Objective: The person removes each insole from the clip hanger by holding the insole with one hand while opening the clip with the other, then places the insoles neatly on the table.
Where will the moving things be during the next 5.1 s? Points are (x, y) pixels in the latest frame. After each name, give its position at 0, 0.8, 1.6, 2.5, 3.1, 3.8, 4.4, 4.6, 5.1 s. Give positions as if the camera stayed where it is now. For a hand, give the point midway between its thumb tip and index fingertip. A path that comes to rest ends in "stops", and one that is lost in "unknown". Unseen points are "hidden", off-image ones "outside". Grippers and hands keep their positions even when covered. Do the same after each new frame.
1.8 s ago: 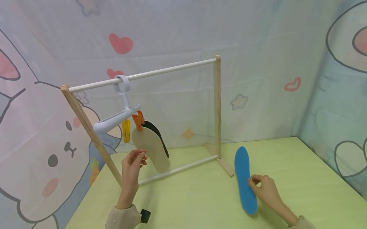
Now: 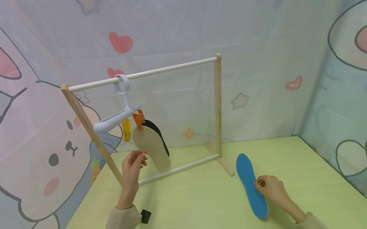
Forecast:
right hand: (250, 181) (255, 180) (259, 183) (260, 185) (257, 180) (253, 178) (248, 175) (246, 174) (242, 171)

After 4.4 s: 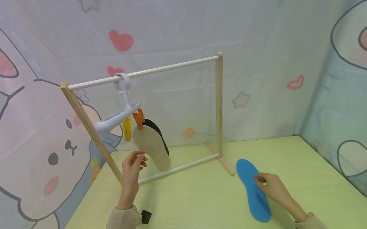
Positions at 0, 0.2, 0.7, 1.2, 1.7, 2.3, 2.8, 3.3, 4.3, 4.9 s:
left hand: (146, 151) (146, 150) (147, 151) (146, 149) (145, 146) (143, 142) (142, 139) (141, 136) (134, 128) (136, 122)
right hand: (249, 175) (247, 174) (243, 171) (237, 169) (232, 168) (225, 168) (219, 167) (215, 166) (204, 165) (197, 159)

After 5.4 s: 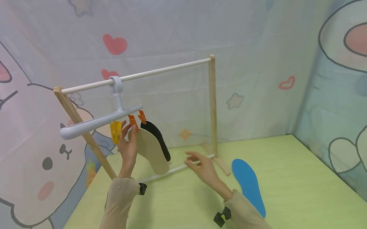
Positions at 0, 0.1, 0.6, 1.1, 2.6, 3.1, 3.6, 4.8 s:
left hand: (135, 123) (134, 122) (136, 121) (136, 119) (136, 118) (137, 118) (137, 119) (136, 116)
right hand: (185, 155) (183, 153) (175, 151) (170, 150) (166, 152) (164, 154) (163, 156) (165, 159)

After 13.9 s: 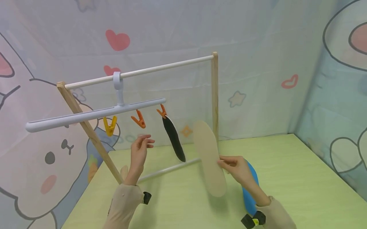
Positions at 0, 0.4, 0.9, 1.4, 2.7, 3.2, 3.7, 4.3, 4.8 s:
beige insole: (209, 159) (217, 161) (224, 165) (229, 170) (245, 178) (248, 180) (251, 185) (253, 183) (251, 182)
left hand: (151, 136) (158, 141) (162, 146) (165, 151) (172, 170) (173, 171) stops
right hand: (215, 157) (221, 158) (228, 160) (231, 163) (244, 170) (248, 172) stops

